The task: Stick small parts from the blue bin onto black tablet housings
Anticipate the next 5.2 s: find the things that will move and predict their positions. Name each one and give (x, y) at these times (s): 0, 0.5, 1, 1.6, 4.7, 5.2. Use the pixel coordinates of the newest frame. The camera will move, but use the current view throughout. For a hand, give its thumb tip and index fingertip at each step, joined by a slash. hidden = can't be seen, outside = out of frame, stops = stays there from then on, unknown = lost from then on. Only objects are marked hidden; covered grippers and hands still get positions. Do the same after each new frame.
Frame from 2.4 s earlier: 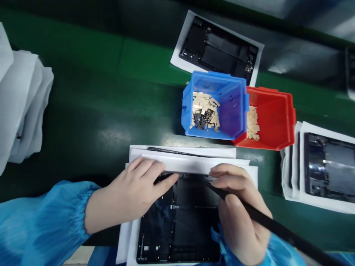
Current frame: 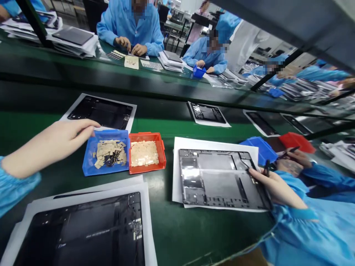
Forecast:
black tweezers: (267, 168) (247, 172) (219, 176) (130, 146) hidden outside
black tablet housing on white sheet: (223, 179) (220, 173) (217, 168) stops
small black adhesive flex part: hidden hidden hidden (111, 144) hidden outside
left hand: (92, 126)/(100, 126) (108, 141)/(108, 141) (109, 141)/(109, 145) (110, 149)/(115, 149) outside outside

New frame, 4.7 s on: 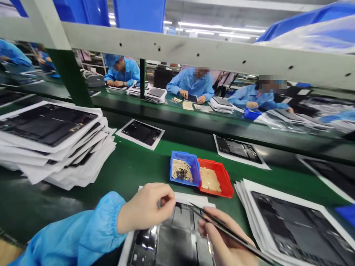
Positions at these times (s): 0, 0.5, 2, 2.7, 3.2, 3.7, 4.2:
black tweezers: hidden (216, 228) (179, 201) (172, 197) stops
small black adhesive flex part: hidden (176, 211) (158, 194) (151, 197) stops
left hand: (169, 199)/(168, 205) (168, 206)/(169, 212) (151, 194)/(151, 197) (141, 198)/(141, 200) (141, 197)/(141, 200) (141, 198)/(141, 200) (142, 200)/(145, 197)

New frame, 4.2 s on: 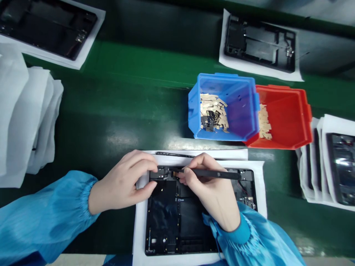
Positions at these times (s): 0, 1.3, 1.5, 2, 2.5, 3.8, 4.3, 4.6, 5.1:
black tweezers: (211, 174) (217, 179) (218, 180) (176, 220) (184, 185) hidden hidden outside outside
black tablet housing on white sheet: (193, 213) (193, 213) (193, 213) (193, 213) (193, 213) outside outside outside outside
small black adhesive flex part: (164, 174) (172, 174) (172, 174) (172, 174) (172, 174) hidden hidden hidden hidden
left hand: (153, 177)/(157, 172) (163, 191)/(167, 170) (160, 187)/(167, 170) (154, 182)/(171, 170) (152, 188)/(168, 173) (352, 132)/(314, 102) (227, 103)/(213, 104) (221, 110)/(216, 112) (236, 103)/(235, 106)
right hand: (184, 166)/(192, 172) (191, 170)/(198, 176) (189, 171)/(197, 176) (179, 196)/(181, 198) (186, 176)/(182, 180) outside unknown

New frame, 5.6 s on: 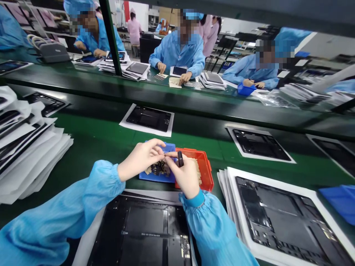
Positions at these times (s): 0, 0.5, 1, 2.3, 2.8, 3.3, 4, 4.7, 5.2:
black tweezers: (180, 159) (204, 163) (206, 171) (247, 210) outside (197, 262) (165, 247) (154, 249) (145, 251)
small black adhesive flex part: (165, 155) (180, 160) (188, 167) (196, 163) (176, 182) (140, 216) (118, 212) (112, 213) (110, 217)
left hand: (164, 156)/(166, 147) (177, 161)/(176, 149) (186, 168)/(192, 163) (193, 165)/(192, 168) (218, 257)/(207, 250) (130, 207)/(124, 223) (104, 208)/(95, 223) (103, 204)/(93, 216) (99, 211)/(88, 223)
right hand: (167, 156)/(164, 155) (191, 156)/(186, 158) (193, 170)/(188, 168) (234, 201)/(229, 197) (208, 259)/(227, 208) (233, 265)/(188, 233) (147, 228)/(143, 213) unknown

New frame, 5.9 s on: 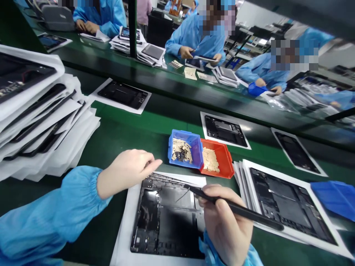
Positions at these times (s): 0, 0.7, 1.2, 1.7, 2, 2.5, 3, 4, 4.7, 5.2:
black tweezers: (236, 209) (183, 184) (177, 184) (177, 183) (178, 184) (178, 184) (181, 184) (160, 198) (181, 193) (172, 190)
small black adhesive flex part: (186, 187) (158, 186) (153, 187) (153, 186) (154, 184) stops
left hand: (159, 166)/(153, 171) (145, 184)/(145, 186) (140, 190)/(144, 190) (140, 189)/(144, 189) (143, 187)/(147, 187) (145, 188)/(153, 179) (145, 188)/(153, 181) (144, 195)/(152, 182) (145, 198)/(154, 185) (143, 198)/(154, 185)
right hand: (215, 196)/(205, 192) (168, 179)/(168, 182) (163, 181)/(164, 184) (162, 180)/(164, 182) (162, 181)/(164, 183) (162, 181)/(163, 182) (166, 179)/(168, 183) (162, 189)/(160, 190) (170, 186)/(163, 181) (160, 186)/(155, 178)

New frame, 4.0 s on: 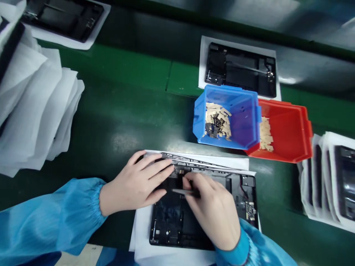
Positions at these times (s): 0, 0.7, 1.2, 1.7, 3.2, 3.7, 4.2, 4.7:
black tweezers: (186, 192) (235, 210) (207, 188) (345, 240) hidden hidden hidden outside
left hand: (162, 186)/(173, 169) (165, 189)/(175, 172) (162, 188)/(175, 173) (164, 188)/(176, 170) (336, 168)/(330, 130) (223, 119)/(217, 116) (230, 121)/(227, 122) outside
right hand: (188, 181)/(185, 181) (211, 193)/(192, 176) (185, 177)/(178, 168) (325, 214)/(293, 215) unknown

